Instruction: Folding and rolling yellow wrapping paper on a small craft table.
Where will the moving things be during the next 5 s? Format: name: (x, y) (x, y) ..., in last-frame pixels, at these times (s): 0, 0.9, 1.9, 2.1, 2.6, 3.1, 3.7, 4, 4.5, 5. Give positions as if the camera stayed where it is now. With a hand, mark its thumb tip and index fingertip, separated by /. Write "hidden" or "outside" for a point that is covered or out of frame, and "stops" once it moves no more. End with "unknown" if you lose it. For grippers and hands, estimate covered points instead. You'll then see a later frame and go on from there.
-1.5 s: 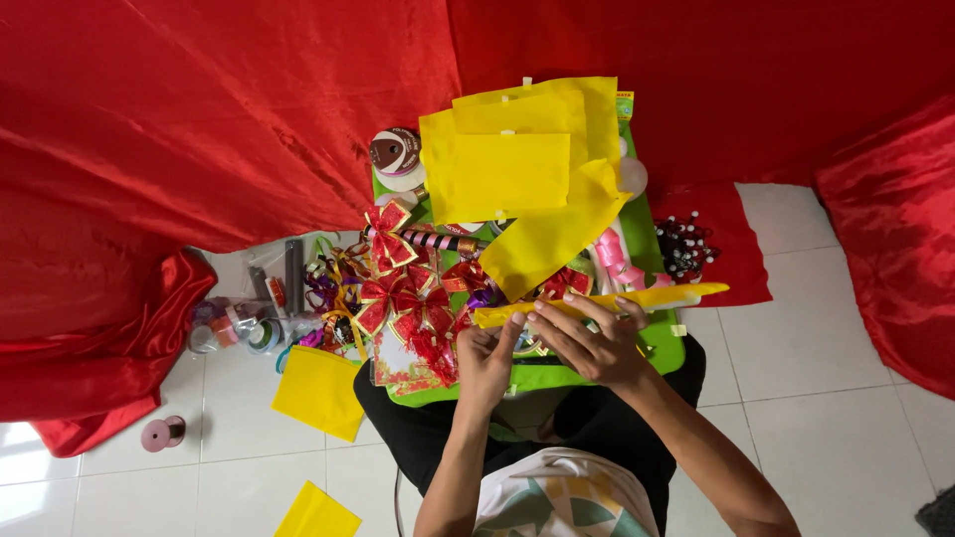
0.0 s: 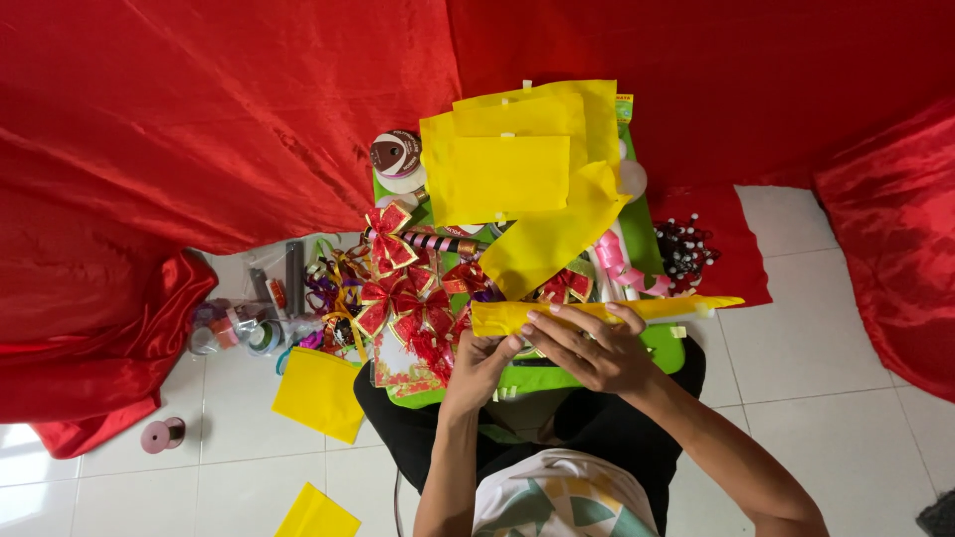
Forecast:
white tube with yellow wrapping paper: (597, 312) (584, 311) (544, 303) (527, 282) (524, 293) (522, 299) (517, 313) (516, 323) stops
left hand: (536, 330)/(544, 331) (520, 325)/(531, 346) (516, 315)/(494, 291) (513, 293)/(487, 270) (526, 284)/(539, 274) (533, 295)/(544, 296) (544, 311)/(540, 302) (532, 291)/(538, 310) (547, 313)/(547, 308) (564, 324)/(541, 307)
right hand: (544, 335)/(527, 328) (544, 336)/(532, 330) (583, 326)/(586, 310) (566, 315)/(575, 301) (582, 290)/(588, 273) (621, 266)/(616, 254) (584, 304)/(595, 302) (585, 309)/(598, 316) (586, 310)/(596, 322) (592, 312)/(600, 326)

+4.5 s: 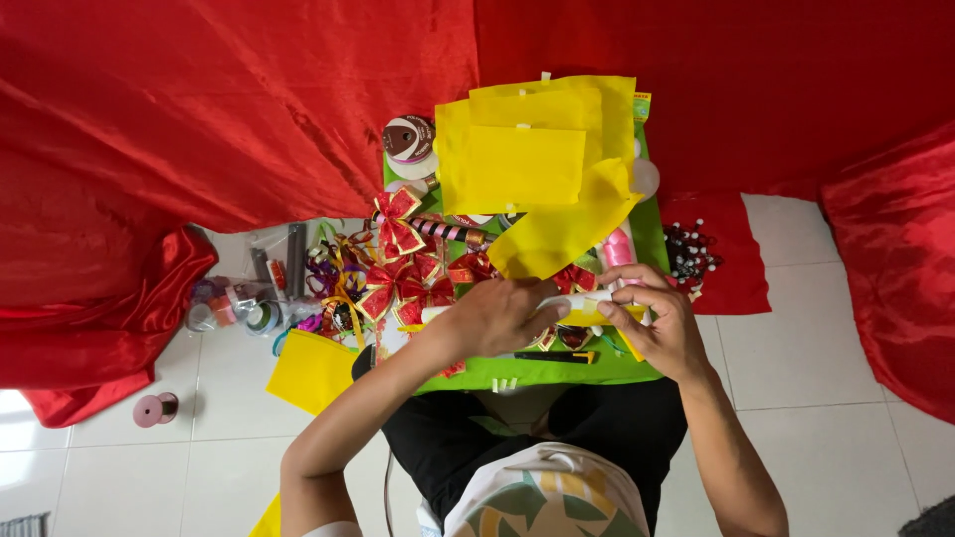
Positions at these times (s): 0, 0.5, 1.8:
left hand: (560, 308)/(559, 303) (576, 320)/(553, 302) (578, 315)/(548, 302)

